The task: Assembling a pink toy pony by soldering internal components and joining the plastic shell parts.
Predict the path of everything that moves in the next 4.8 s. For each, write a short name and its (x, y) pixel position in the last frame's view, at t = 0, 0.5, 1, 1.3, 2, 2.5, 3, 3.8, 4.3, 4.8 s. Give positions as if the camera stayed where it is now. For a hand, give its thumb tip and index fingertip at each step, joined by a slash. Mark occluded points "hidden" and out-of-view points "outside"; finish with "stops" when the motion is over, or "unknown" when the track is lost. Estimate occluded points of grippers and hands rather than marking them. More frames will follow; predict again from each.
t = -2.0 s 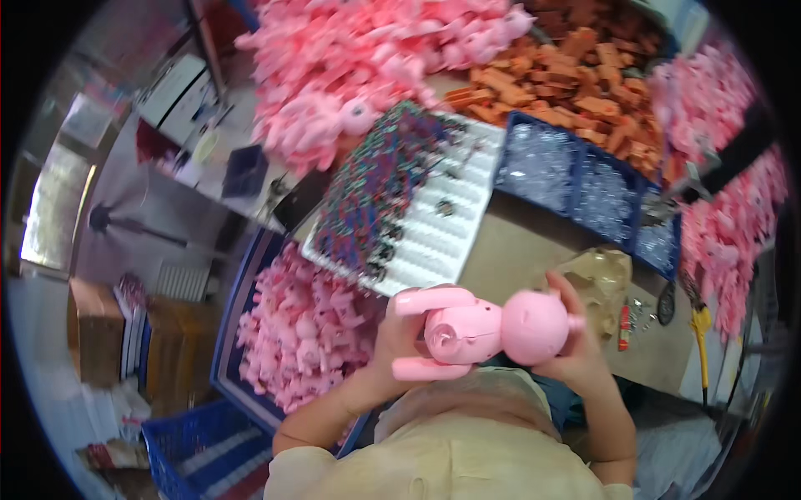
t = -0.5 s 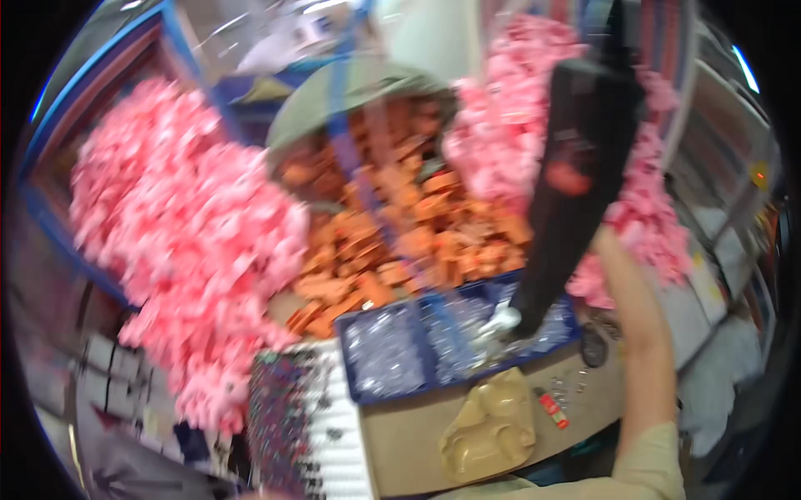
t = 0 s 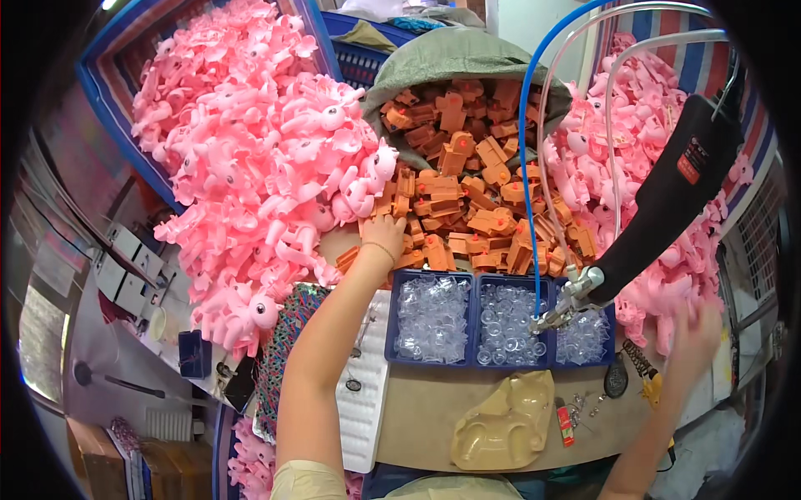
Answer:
orange gearbox module: hidden (375, 239) (478, 442) (501, 428) (505, 447) (503, 474) (517, 427) (508, 426) stops
wire harness with circuit board and speaker: hidden hidden hidden hidden hidden hidden hidden (329, 342) (466, 446) (467, 446)
left hand: (394, 235)/(394, 228) (376, 269)/(365, 253) (465, 453)/(466, 429) (491, 452)/(490, 416) (472, 460)/(493, 426) (487, 483)/(503, 457) (431, 418)/(430, 395) (325, 329)/(325, 326) (449, 432)/(450, 421) (460, 465)/(460, 457)
right hand: (683, 304)/(690, 310) (534, 429)/(542, 400) (521, 449)/(527, 436) (529, 433)/(536, 423) (533, 446)/(545, 418) (520, 477)/(524, 452) (557, 420)/(557, 393) (549, 436)/(542, 433) (474, 460)/(480, 424) (525, 416)/(524, 396)

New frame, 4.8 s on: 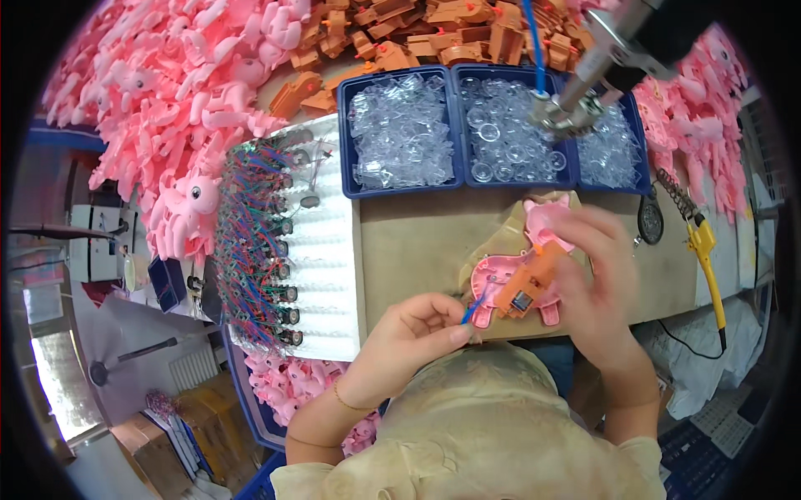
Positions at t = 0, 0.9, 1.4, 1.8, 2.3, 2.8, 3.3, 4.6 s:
wire harness with circuit board and speaker: (476, 310) (505, 286) (474, 267) (505, 298) (506, 299) (501, 295) (507, 293) (497, 291)
left hand: (470, 341)/(469, 328) (492, 308)/(492, 297) (447, 280)/(458, 270) (469, 314)/(472, 304) (482, 312)/(489, 308) (481, 313)/(488, 297) (493, 313)/(500, 300) (483, 296)/(475, 289)
right hand: (554, 260)/(549, 226) (507, 296)/(504, 291) (524, 332)/(533, 325) (557, 280)/(563, 257) (578, 293)/(585, 280) (511, 315)/(520, 308) (519, 317)/(521, 305) (513, 287)/(510, 283)

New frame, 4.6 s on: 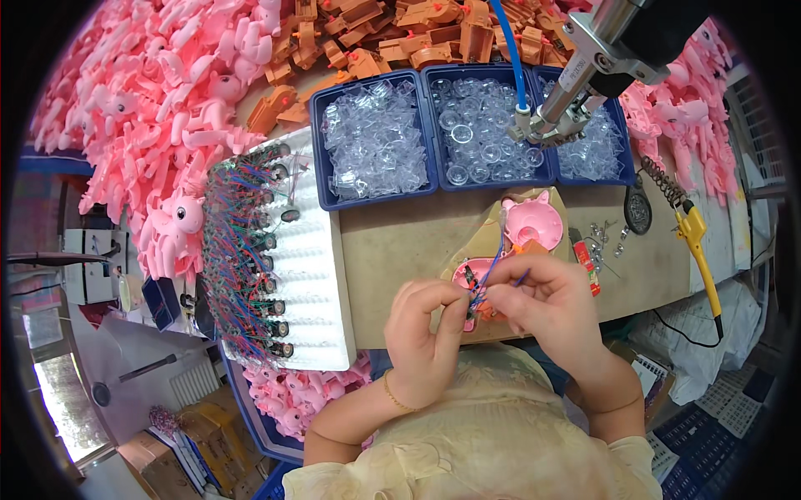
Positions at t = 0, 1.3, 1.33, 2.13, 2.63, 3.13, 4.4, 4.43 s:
wire harness with circuit board and speaker: (478, 295) (456, 274) (452, 276) (449, 275) (451, 273) (450, 273) (456, 270) (457, 270)
yellow soldering gun: (692, 230) (699, 232) (698, 228) (592, 375) (545, 376) (536, 371) (580, 357) (578, 357)
left hand: (465, 300)/(456, 294) (464, 306)/(466, 296) (465, 308)/(466, 299) (484, 308)/(484, 305) (486, 309)/(486, 306) (487, 311)/(485, 306) (494, 302)/(493, 301) (494, 302)/(493, 301)
right hand: (493, 290)/(490, 286) (692, 244)/(710, 220) (694, 239)/(709, 213) (601, 435)/(640, 377) (553, 423)/(583, 397) (558, 412)/(564, 367) (581, 416)/(623, 374) (578, 415)/(619, 375)

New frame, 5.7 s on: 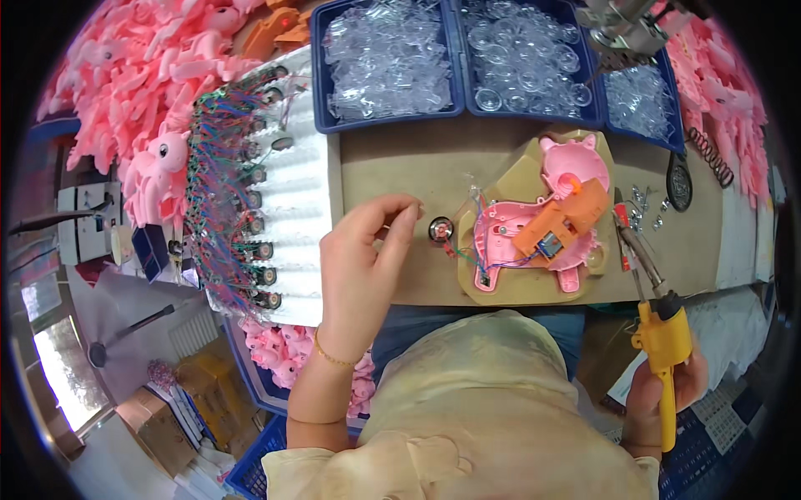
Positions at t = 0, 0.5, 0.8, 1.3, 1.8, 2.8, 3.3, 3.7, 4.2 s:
wire harness with circuit board and speaker: (466, 252) (463, 252) (463, 251) (460, 250) (461, 250) (469, 249) (461, 255) (515, 278) (539, 272)
yellow soldering gun: (665, 335) (666, 328) (671, 323) (678, 322) (684, 320) (694, 294) (692, 294) (649, 276) (638, 254)
left hand: (422, 219)/(420, 209) (440, 212)/(435, 203) (448, 219)/(443, 212) (417, 243)/(425, 222) (407, 259)/(408, 238) (410, 255)/(408, 233) (441, 296)/(457, 285) (502, 295)/(522, 301) (514, 299)/(532, 284)
right hand: (644, 407)/(692, 354) (645, 392)/(697, 344) (651, 388)/(701, 341) (664, 381)/(705, 330) (676, 377)/(711, 328) (662, 355)/(676, 319) (661, 352)/(670, 323) (606, 333)/(607, 308) (569, 288)/(594, 283)

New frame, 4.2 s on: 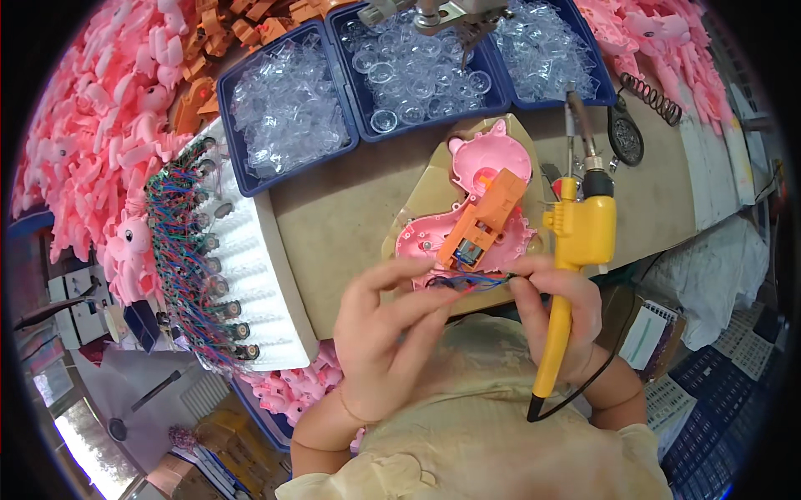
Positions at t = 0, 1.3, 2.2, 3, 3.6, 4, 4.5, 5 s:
wire harness with circuit board and speaker: (469, 281) (472, 267) (472, 267) (475, 266) (476, 265) (478, 263) (449, 289) (452, 287)
yellow soldering gun: (583, 231) (560, 216) (580, 223) (610, 345) (593, 343) (595, 343) (673, 282) (638, 159)
left hand: (454, 311)/(462, 296) (457, 276)/(453, 269) (460, 279)/(454, 272) (464, 278)/(464, 269) (466, 279)/(466, 267) (466, 277)/(465, 266) (298, 254)/(283, 230) (471, 333)/(460, 317)
right hand: (516, 285)/(535, 278) (487, 262)/(507, 245) (507, 275)/(529, 247) (606, 416)/(650, 358) (597, 422)/(611, 369) (592, 411)/(631, 357) (673, 377)/(705, 290) (587, 211)/(603, 182)

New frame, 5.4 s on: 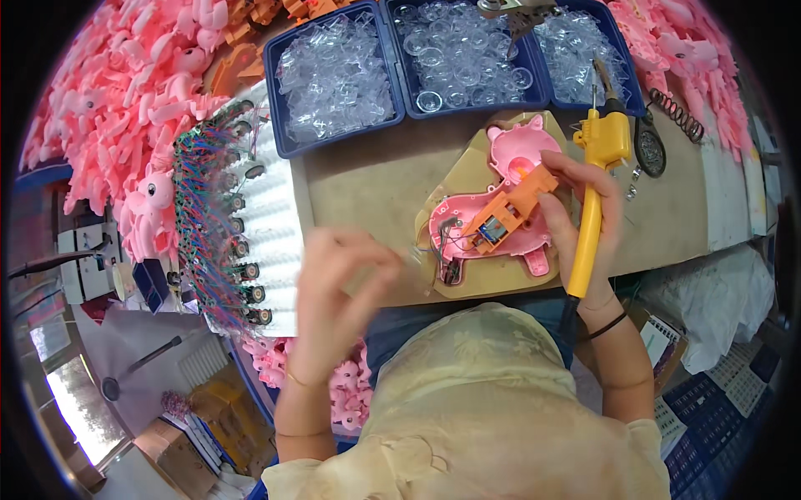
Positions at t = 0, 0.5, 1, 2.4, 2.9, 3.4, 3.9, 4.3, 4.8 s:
wire harness with circuit board and speaker: (448, 256) (437, 249) (443, 268) (465, 291) (467, 301) (461, 277) (444, 243) (451, 247) (449, 256)
yellow soldering gun: (605, 141) (609, 144) (651, 176) (606, 257) (603, 250) (604, 240) (672, 295) (585, 340) (572, 335)
left hand: (389, 271)/(385, 253) (401, 262)/(390, 245) (423, 293)/(409, 276) (434, 302)/(438, 274) (463, 302)/(473, 249) (458, 303)/(466, 293) (468, 261)/(466, 252) stops
right hand: (541, 201)/(563, 165) (546, 201)/(565, 169) (594, 222)/(609, 203) (510, 325)/(545, 324) (506, 315)/(545, 313) (525, 318)/(543, 282) (682, 347)/(700, 285) (569, 393)/(621, 351) (552, 387)/(594, 357)

